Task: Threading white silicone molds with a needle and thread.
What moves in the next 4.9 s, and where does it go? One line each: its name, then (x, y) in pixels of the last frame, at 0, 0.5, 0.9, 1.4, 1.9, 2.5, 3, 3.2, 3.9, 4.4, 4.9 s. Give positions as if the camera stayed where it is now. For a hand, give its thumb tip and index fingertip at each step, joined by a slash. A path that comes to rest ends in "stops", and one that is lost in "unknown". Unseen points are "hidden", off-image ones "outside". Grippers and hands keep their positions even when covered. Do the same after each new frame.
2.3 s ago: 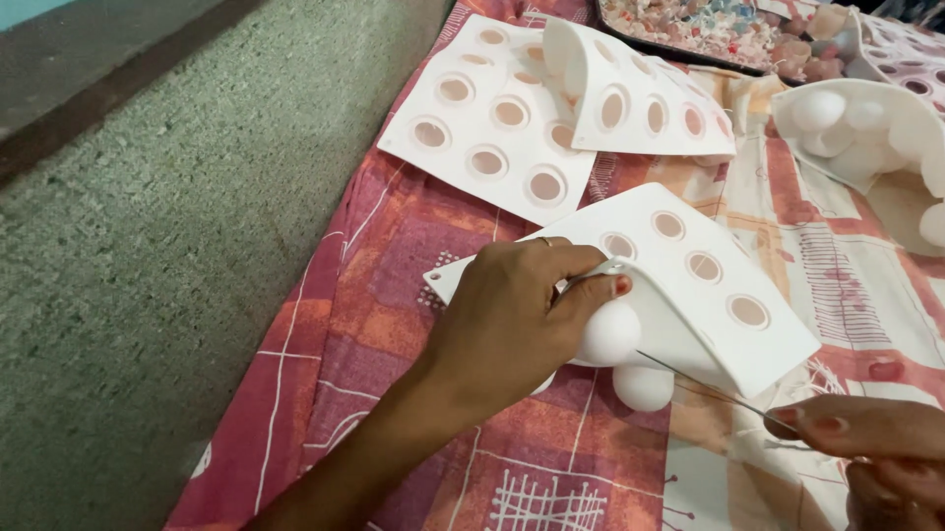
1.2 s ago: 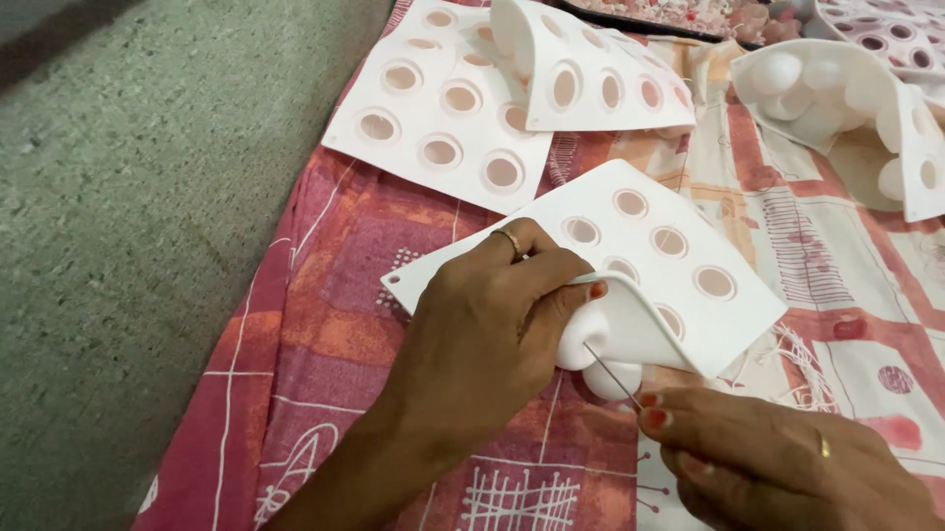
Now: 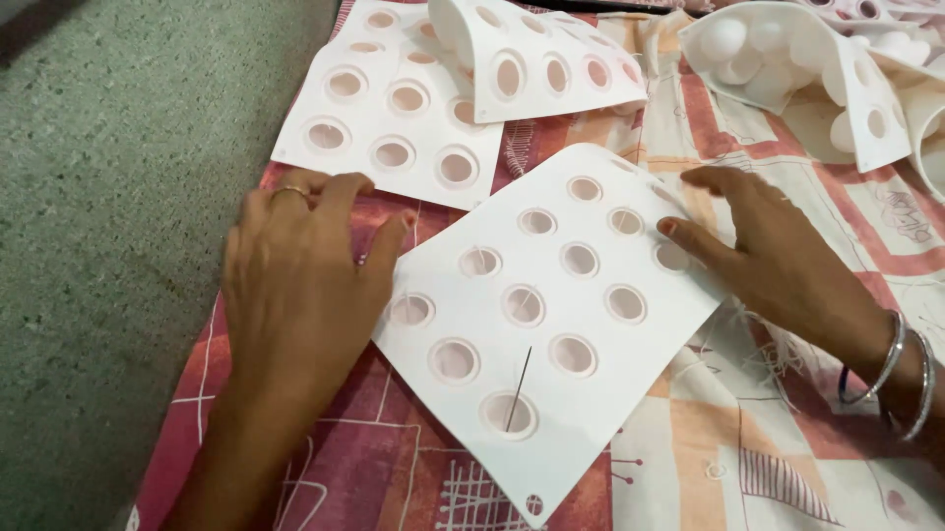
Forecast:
white silicone mold: (554, 280) (560, 267) (547, 211) (546, 204) (543, 208) (547, 206) (545, 210) (546, 212) (546, 214) (547, 214) (549, 206)
long metal needle: (518, 389) (518, 389) (518, 389) (520, 288) (516, 286) (532, 306) (530, 306) (530, 307) (552, 304) (562, 306) (586, 273)
left hand: (408, 228)/(373, 198) (427, 187)/(405, 203) (463, 174)/(424, 148) (553, 382)/(520, 244) (548, 382)/(522, 242) (537, 372)/(525, 242) (558, 347)/(550, 272) (543, 370)/(543, 276) (532, 381)/(540, 284) (531, 382)/(543, 283) (518, 334)/(517, 335)
right hand: (663, 232)/(694, 189) (694, 203)/(710, 164) (665, 188)/(667, 145) (558, 341)/(532, 327) (531, 329)/(533, 268) (556, 313)/(534, 290) (569, 315)/(548, 321) (580, 301)/(555, 306) (617, 311)/(601, 312) (633, 299)/(617, 301) (659, 256)/(640, 254)

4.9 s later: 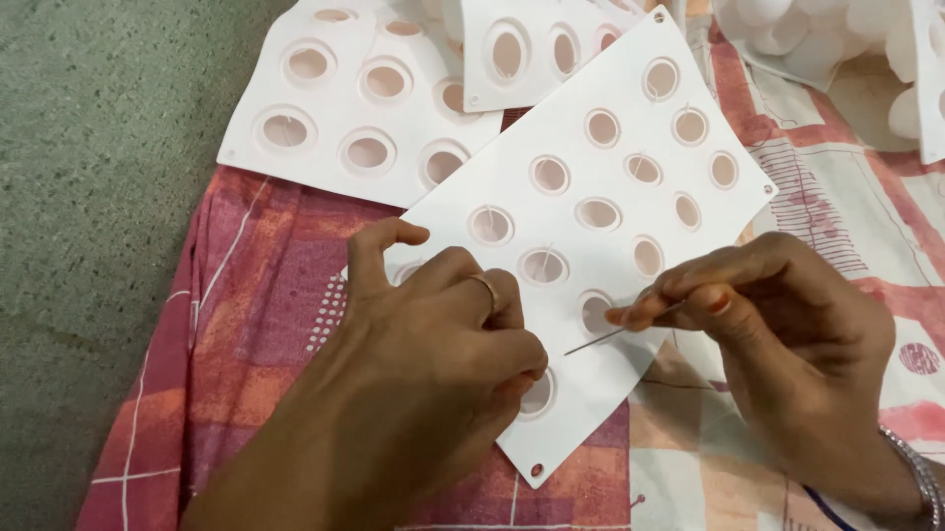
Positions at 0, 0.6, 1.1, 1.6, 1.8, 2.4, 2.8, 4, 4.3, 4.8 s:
white silicone mold: (567, 235) (567, 235) (567, 235) (567, 235) (567, 235) (567, 235) (567, 235) (567, 235) (561, 226) (546, 221)
long metal needle: (617, 330) (632, 312) (626, 322) (624, 320) (625, 320) (626, 319) (633, 316) (634, 301) (657, 265) (640, 278)
left hand: (524, 386)/(522, 389) (488, 359)/(482, 394) (505, 365)/(496, 392) (497, 361)/(497, 375) (499, 365)/(504, 364) (493, 367)/(483, 397) (476, 368)/(499, 367) (478, 321)/(470, 307) (394, 266)/(342, 290) (396, 271)/(374, 244)
right hand: (708, 295)/(681, 289) (721, 271)/(689, 264) (697, 283)/(670, 277) (698, 281)/(670, 275) (702, 281)/(674, 272) (700, 280)/(672, 273) (713, 274)/(683, 267) (710, 257)/(682, 259) (731, 217)/(695, 229) (691, 236)/(659, 246)

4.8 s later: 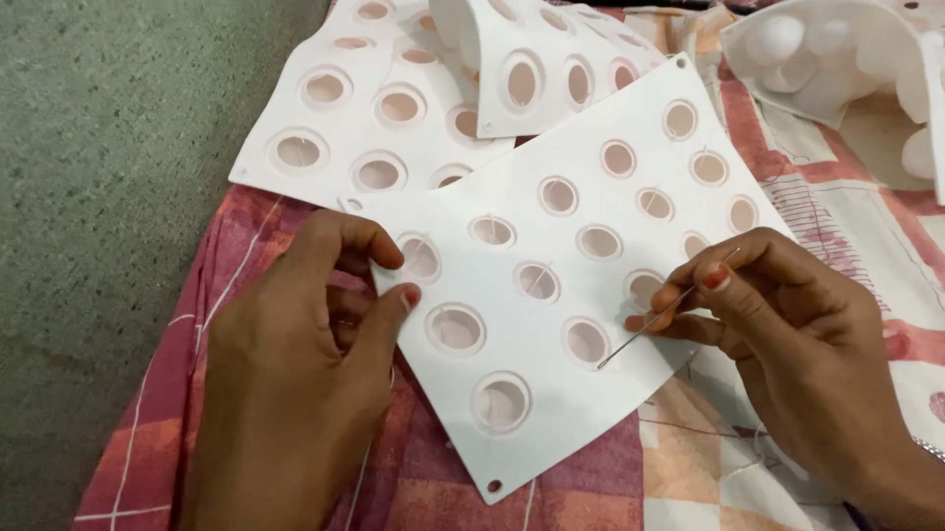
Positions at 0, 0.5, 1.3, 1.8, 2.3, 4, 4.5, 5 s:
white silicone mold: (564, 254) (513, 250) (545, 259) stops
long metal needle: (661, 314) (667, 287) (725, 402) (630, 346) (660, 358) hidden hidden hidden
bunch of white threads: hidden hidden (790, 477) (790, 477) (896, 415) (805, 399) (789, 423) (768, 409)
left hand: (408, 304)/(387, 274) (321, 274)/(315, 233) (704, 390)/(724, 354) (626, 263)/(642, 331) (671, 354)/(672, 406) unknown
right hand: (718, 274)/(683, 283) (722, 244)/(692, 259) (752, 346)/(726, 357) (845, 350)/(840, 329) (829, 377)/(817, 348) (783, 347)/(769, 336) (769, 391)/(748, 370) (901, 404)/(863, 364)

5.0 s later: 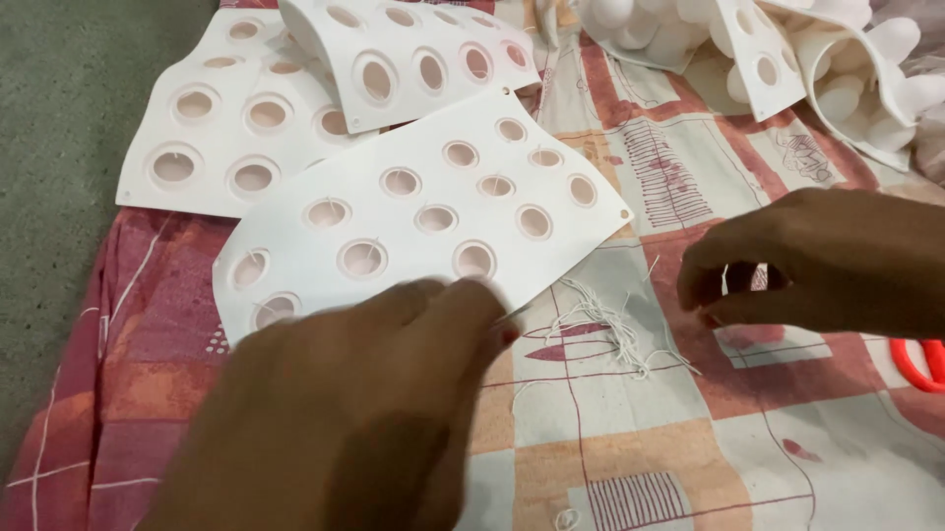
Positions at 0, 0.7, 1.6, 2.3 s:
short white thread: (725, 279) (650, 360) (534, 329) (540, 324)
left hand: (472, 375)/(448, 389) (533, 325)/(529, 321) (503, 348)/(495, 339) (525, 336)/(522, 323)
right hand: (699, 304)/(677, 278) (682, 366)/(669, 347) (556, 340)/(539, 314) (560, 334)/(554, 319)

